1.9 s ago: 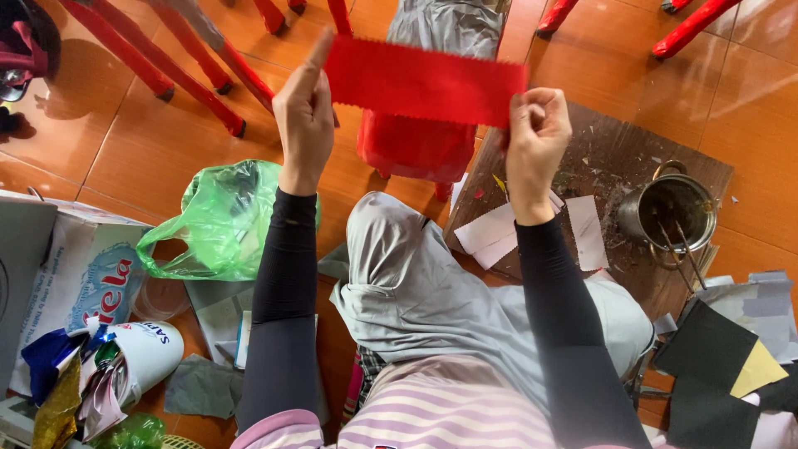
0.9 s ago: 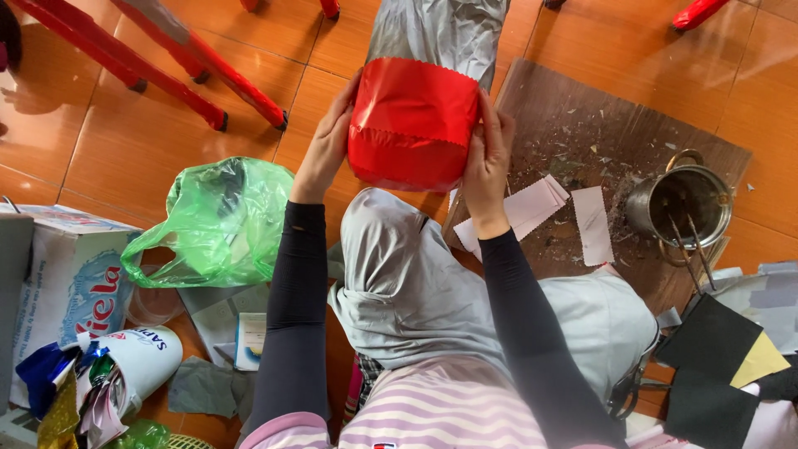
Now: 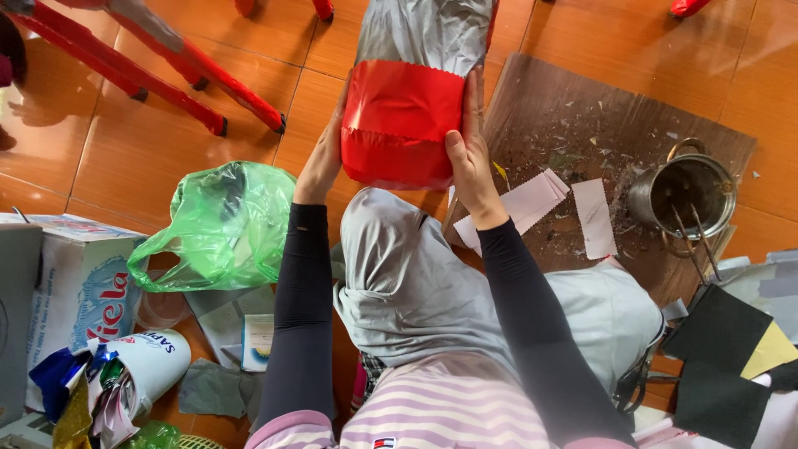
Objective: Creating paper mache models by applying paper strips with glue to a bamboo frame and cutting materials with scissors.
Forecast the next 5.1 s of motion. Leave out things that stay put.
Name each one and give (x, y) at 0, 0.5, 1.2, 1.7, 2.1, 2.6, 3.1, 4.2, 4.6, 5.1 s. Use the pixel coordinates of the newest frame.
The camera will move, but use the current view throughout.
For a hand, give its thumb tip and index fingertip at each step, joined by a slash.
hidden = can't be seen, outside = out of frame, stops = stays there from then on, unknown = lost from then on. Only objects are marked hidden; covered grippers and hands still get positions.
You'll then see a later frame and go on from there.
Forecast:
red paper strip with white back: (404, 100) (410, 118) stops
red paper strip with white back: (519, 203) (519, 203) (525, 220) (511, 207) (508, 201) (501, 206) (501, 199) (504, 198) (507, 200) (535, 212)
thin glue brush: (685, 234) (685, 234) (715, 236) (660, 237) (593, 209) (537, 199) (516, 278) (648, 218) (681, 253) (681, 253)
left hand: (336, 110)/(352, 88) (340, 191)/(348, 196) (465, 235)/(456, 216) (461, 228)/(453, 213) (480, 227)/(482, 223) (478, 241)/(484, 237) (477, 228)/(480, 233) (475, 238)/(483, 228) (490, 217)/(498, 208) (509, 224)/(520, 211)
right hand: (454, 132)/(475, 74) (477, 222)/(496, 208) (676, 266)/(684, 248) (619, 244)/(604, 236) (583, 244)/(570, 234) (532, 235)/(526, 215) (514, 312)/(509, 295) (595, 224)/(598, 210) (677, 268)/(655, 241) (536, 225)/(549, 190)

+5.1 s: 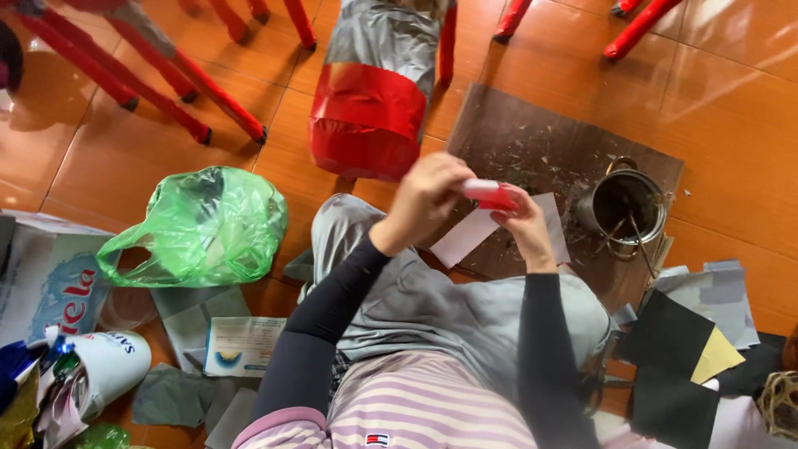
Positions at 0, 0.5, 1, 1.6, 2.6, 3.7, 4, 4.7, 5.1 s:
red paper strip with white back: (489, 195) (389, 29) (381, 57) (377, 56) (373, 60) (376, 74) stops
red paper strip with white back: (465, 237) (465, 237) (465, 237) (465, 237) (465, 237) (488, 213) (485, 208) (471, 216) (467, 205)
thin glue brush: (614, 229) (614, 229) (614, 229) (614, 229) (614, 229) (642, 195) (646, 217) (606, 201) (520, 207)
left hand: (461, 196)/(469, 180) (298, 25)/(289, 0) (297, 48)/(310, 18) (317, 64)/(327, 45) (283, 79)/(291, 57) (448, 236)/(444, 229) (445, 234)/(441, 215) (442, 221)/(440, 217) (449, 227)/(447, 223)
right hand: (493, 212)/(504, 181) (484, 74)/(488, 64) (452, 106)/(448, 58) (430, 108)/(436, 58) (421, 111)/(438, 67) (597, 211)/(603, 205) (620, 253)/(637, 246) (576, 238)/(561, 233) (523, 259)/(515, 245)

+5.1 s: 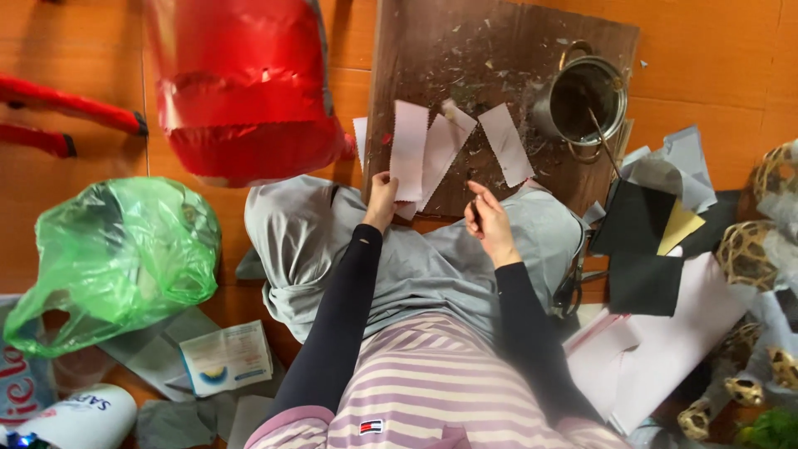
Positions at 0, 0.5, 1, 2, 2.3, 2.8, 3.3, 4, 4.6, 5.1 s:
red paper strip with white back: (408, 151) (405, 154) (409, 152) (415, 148) (418, 149) (414, 163) (319, 122) outside outside outside
thin glue brush: (461, 152) (412, 133) (424, 235) (441, 131) (547, 112) (555, 126) stops
left hand: (396, 176)/(394, 171) (401, 185)/(406, 185) (399, 186)/(408, 189) (394, 200)/(399, 182) (395, 192)/(397, 181) (379, 152)/(386, 141) (253, 125)/(252, 106) outside outside outside
right hand: (478, 195)/(467, 182) (440, 168)/(430, 149) (447, 261)/(440, 249) (457, 165)/(448, 145) (535, 147)/(529, 136) (461, 152)/(453, 146) (414, 43)/(400, 39) outside outside outside

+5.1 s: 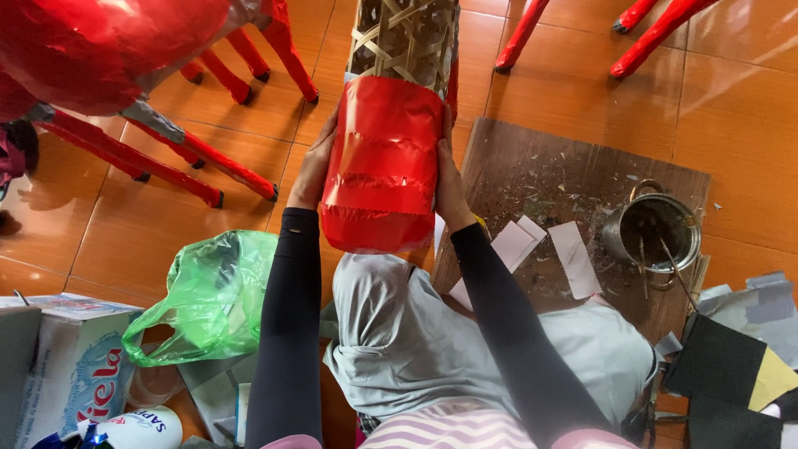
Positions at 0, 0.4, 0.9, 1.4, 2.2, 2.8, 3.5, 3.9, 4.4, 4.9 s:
red paper strip with white back: (507, 248) (507, 248) (507, 248) (511, 270) (496, 249) (491, 251) (488, 253) (495, 250) (510, 257) (491, 194)
thin glue brush: (643, 266) (643, 266) (646, 255) (618, 259) (525, 270) (507, 328) (517, 248) (543, 260) (654, 270) (654, 270)
left hand: (337, 130)/(345, 103) (325, 133)/(337, 115) (448, 303)/(452, 296) (477, 287)/(469, 282) (472, 276)/(467, 273) (474, 280)/(482, 284) (477, 281)/(481, 283) (468, 299)/(483, 284) (499, 261)/(498, 255) (488, 214)/(479, 204)
right hand: (443, 142)/(445, 115) (450, 162)/(451, 129) (643, 282)/(650, 276) (601, 292)/(598, 279) (543, 302)/(540, 288) (530, 368)/(524, 351) (520, 290)/(518, 266) (543, 299)/(545, 275) (647, 292)/(631, 277) (528, 200)/(519, 194)

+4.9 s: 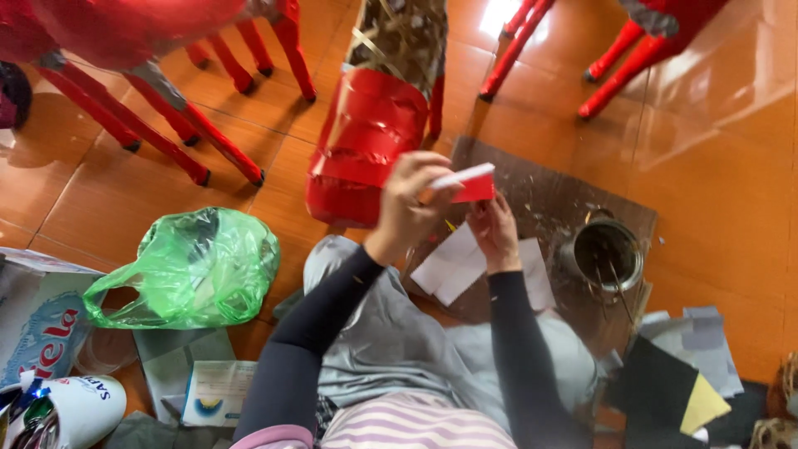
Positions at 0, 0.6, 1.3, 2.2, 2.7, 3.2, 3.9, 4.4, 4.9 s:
red paper strip with white back: (464, 185) (389, 57) (400, 61) (396, 63) (399, 72) (402, 82) stops
red paper strip with white back: (444, 259) (444, 259) (444, 259) (444, 259) (444, 259) (470, 240) (466, 246) (467, 237) (470, 240)
thin glue brush: (600, 282) (600, 282) (600, 282) (600, 282) (604, 248) (586, 255) (496, 249) (470, 273) (470, 293)
left hand: (456, 186)/(449, 173) (330, 51)/(336, 74) (348, 74)/(355, 77) (326, 70)/(343, 63) (390, 265)/(393, 267) (439, 272)/(430, 258) (445, 267)/(441, 257) (438, 263)/(443, 262) (422, 244)/(439, 257)
right hand: (496, 196)/(489, 190) (450, 78)/(433, 83) (443, 81)/(420, 73) (452, 102)/(437, 88) (596, 272)/(605, 265) (570, 282)/(565, 279) (506, 282)/(505, 264) (480, 315)/(479, 298) (478, 336)/(472, 320)

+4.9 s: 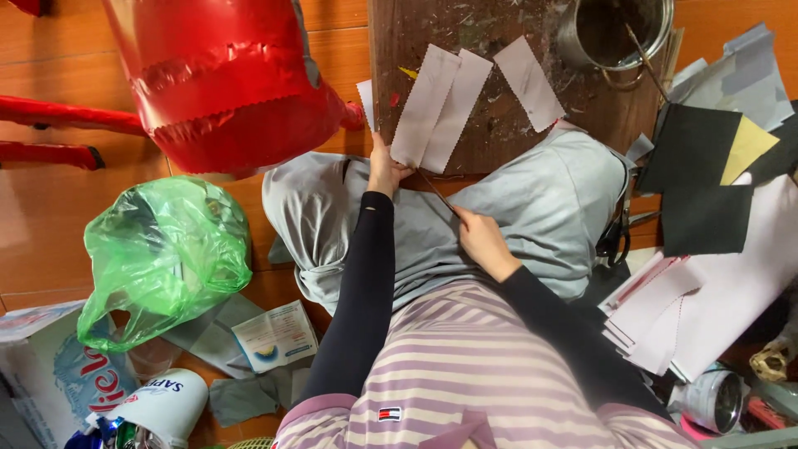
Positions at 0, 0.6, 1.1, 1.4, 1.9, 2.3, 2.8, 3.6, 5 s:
red paper-covered bamboo horse model: (218, 56) (218, 56) (218, 56) (218, 56) (218, 56) (218, 56) outside (327, 156) (330, 169)
red paper strip with white back: (224, 85) (224, 85) (224, 85) (224, 85) (224, 85) (224, 85) (268, 152) hidden hidden
red paper strip with white back: (208, 27) (208, 27) (208, 27) (208, 27) (208, 27) (208, 27) (248, 104) hidden hidden
red paper strip with white back: outside outside outside outside outside outside (243, 47) hidden hidden
red paper strip with white back: (424, 106) (436, 107) (449, 111) (445, 95) (399, 77) outside outside (314, 173) (310, 192)
thin glue brush: (435, 192) (466, 82) (610, 103) stops
left hand: (374, 132)/(400, 136) (398, 160)/(390, 131) (411, 147)/(411, 141) (414, 100)/(416, 90) (337, 110)/(344, 91) outside outside (219, 86)/(245, 70) (272, 114)/(298, 102)
right hand: (463, 220)/(453, 204) (468, 128)/(462, 98) (593, 104)/(576, 101) (576, 108)/(564, 101) (441, 10)/outside outside outside (383, 94)/(363, 31) (370, 179)/(337, 117)

